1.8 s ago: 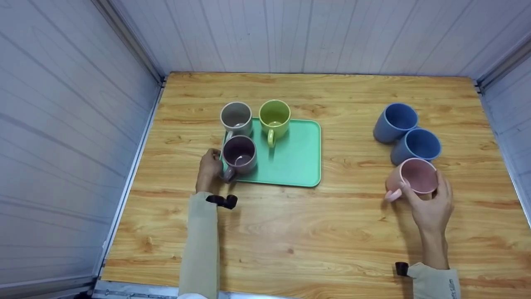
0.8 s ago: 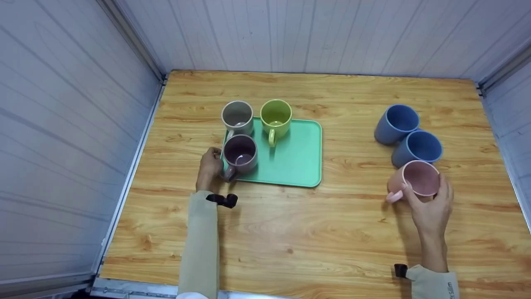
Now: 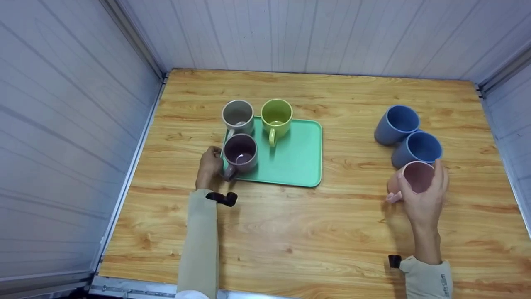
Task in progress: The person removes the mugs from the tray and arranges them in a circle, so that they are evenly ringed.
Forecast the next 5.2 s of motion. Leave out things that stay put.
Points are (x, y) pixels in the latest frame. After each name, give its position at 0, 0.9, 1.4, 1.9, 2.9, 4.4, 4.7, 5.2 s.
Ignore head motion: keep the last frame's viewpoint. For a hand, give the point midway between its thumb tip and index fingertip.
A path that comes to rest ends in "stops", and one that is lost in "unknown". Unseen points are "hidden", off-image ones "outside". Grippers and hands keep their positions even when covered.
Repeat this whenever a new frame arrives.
right hand: (415, 166) (362, 147) (331, 143) (307, 143) (270, 148) (239, 147) (239, 148) (241, 151)

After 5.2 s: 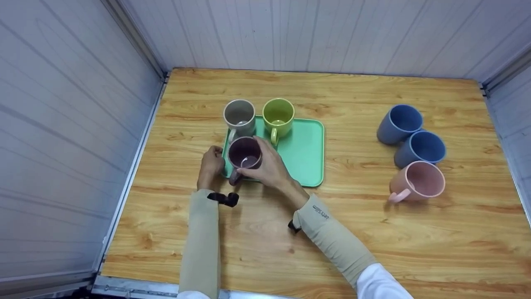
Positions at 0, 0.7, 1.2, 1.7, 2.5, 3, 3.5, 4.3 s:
dark purple mug: (246, 155) (259, 157) (278, 157) (301, 159) (334, 161) (349, 165) (360, 169) (370, 169)
right hand: (242, 151) (256, 153) (277, 153) (301, 155) (333, 157) (349, 162) (361, 166) (369, 166)

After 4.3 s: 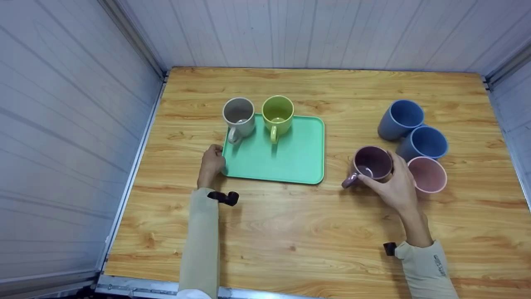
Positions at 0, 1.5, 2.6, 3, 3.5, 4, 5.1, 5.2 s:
dark purple mug: (371, 165) (377, 168) (381, 170) stops
right hand: (370, 162) (378, 165) (382, 166) (383, 163) (369, 146) (344, 125) (294, 114) (291, 114)

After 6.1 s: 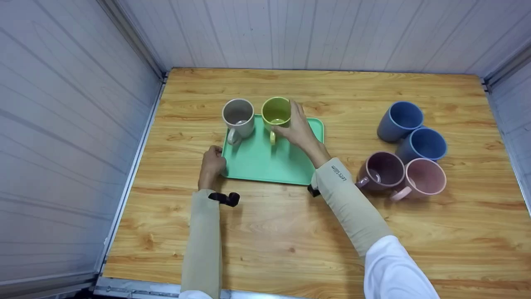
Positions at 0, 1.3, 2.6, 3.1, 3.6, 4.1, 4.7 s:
yellow-green mug: (276, 115) (279, 119) (315, 126) (333, 133) (345, 138) (348, 140) (353, 140)
right hand: (278, 111) (276, 115) (314, 122) (332, 129) (345, 133) (348, 136) (353, 136)

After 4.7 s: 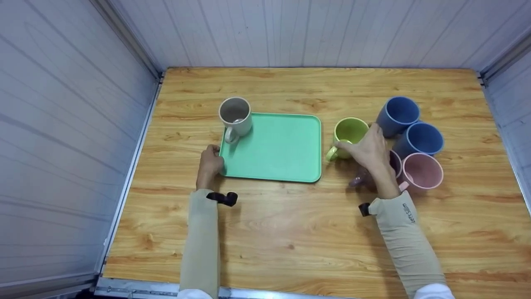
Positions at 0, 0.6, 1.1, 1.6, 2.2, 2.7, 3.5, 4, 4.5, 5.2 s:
right hand: (350, 132) (354, 135) (355, 135) (356, 136) (357, 136) (344, 132) (296, 124) (331, 117) (350, 122) (354, 132)

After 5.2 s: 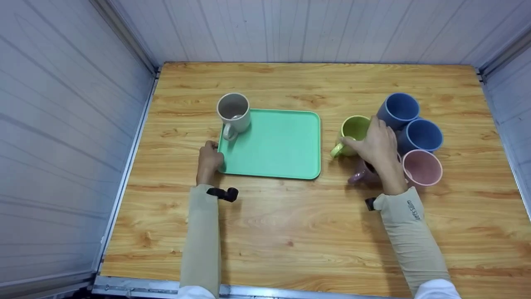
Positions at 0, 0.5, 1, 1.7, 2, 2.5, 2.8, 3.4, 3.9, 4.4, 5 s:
gray mug: (234, 112) (234, 112) (234, 112) (234, 112) (234, 112) (234, 112) (234, 112) (234, 112) (233, 113) (237, 114) (253, 114)
right hand: (354, 129) (349, 131) (343, 121) (282, 108) (271, 108) (260, 111) (249, 111) (240, 104) (233, 106) (232, 108) (249, 107)

